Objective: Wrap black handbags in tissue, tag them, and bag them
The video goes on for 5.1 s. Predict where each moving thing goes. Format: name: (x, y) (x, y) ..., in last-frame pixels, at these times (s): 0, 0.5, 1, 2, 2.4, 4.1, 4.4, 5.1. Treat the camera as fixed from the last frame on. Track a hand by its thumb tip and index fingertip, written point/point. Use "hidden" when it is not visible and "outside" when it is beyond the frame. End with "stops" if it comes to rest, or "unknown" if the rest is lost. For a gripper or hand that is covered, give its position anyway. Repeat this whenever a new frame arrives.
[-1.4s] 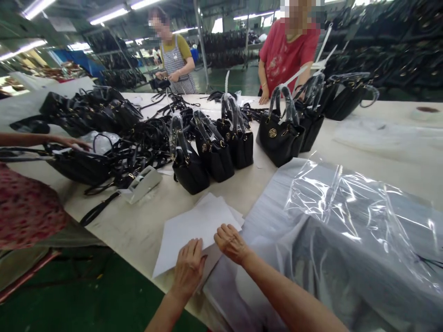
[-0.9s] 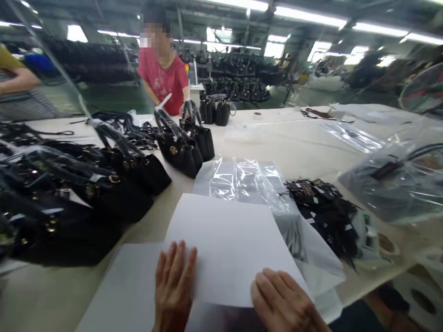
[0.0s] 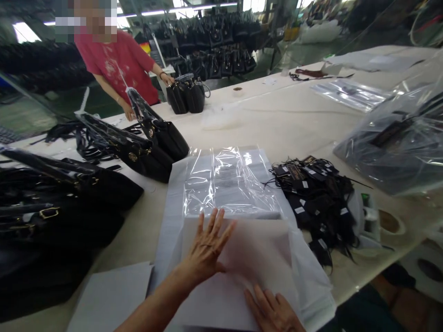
white paper sheet: (235, 272) (237, 251) (240, 246) (235, 247) (235, 247) hidden hidden hidden
tissue-wrapped black handbag: (242, 218) (242, 218) (242, 218) (242, 218) (242, 218) hidden hidden (190, 260)
clear plastic bag with printed warning: (228, 183) (228, 183) (226, 183) (231, 187) (229, 189) hidden hidden (208, 215)
left hand: (219, 273)/(236, 226) (223, 264)/(232, 223) (228, 265)/(233, 225) (198, 208)/(200, 200) (183, 220)/(185, 215) unknown
right hand: (264, 307)/(246, 291) (284, 222)/(276, 213) (260, 210)/(257, 215) (267, 214)/(266, 213) (272, 221)/(267, 216) unknown

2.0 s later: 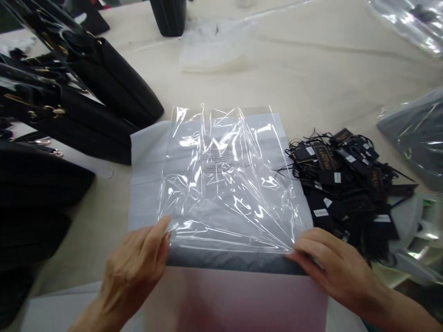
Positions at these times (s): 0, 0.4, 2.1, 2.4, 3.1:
clear plastic bag with printed warning: (227, 183) (225, 184) hidden hidden (182, 284)
left hand: (169, 236)/(170, 223) (146, 249)/(146, 245) unknown

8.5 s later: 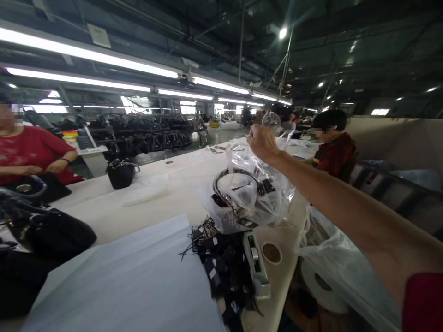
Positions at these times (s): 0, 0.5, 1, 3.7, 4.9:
tissue-wrapped black handbag: (242, 201) (260, 197) (263, 205) hidden (260, 191)
clear plastic bag with printed warning: (246, 189) (261, 187) (267, 194) hidden (258, 187)
black handbag with gold emblem: (19, 281) (19, 281) hidden outside outside
right hand: (250, 134)/(247, 137) (265, 141)/(266, 143) (273, 151)/(273, 154) unknown

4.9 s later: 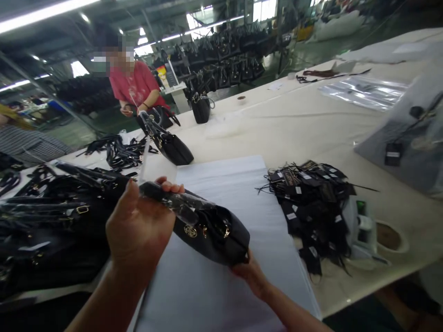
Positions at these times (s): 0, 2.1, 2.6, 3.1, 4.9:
black handbag with gold emblem: (211, 232) hidden hidden hidden (189, 260)
white tissue sheet: (225, 272) (225, 272) (218, 195) (220, 199) (190, 306)
right hand: (232, 267)/(236, 243) (292, 172)/(297, 179) (227, 171)/(226, 170) (223, 180)/(219, 181) (178, 217)/(163, 204)

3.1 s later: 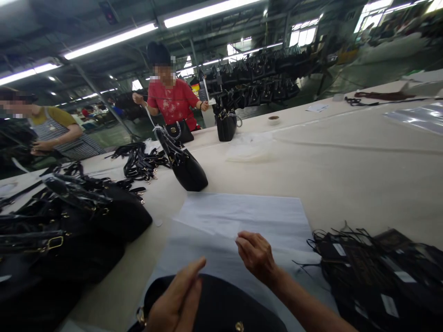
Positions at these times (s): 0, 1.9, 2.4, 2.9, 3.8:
white tissue sheet: (232, 258) hidden hidden hidden outside
right hand: (241, 243)/(234, 242) outside unknown

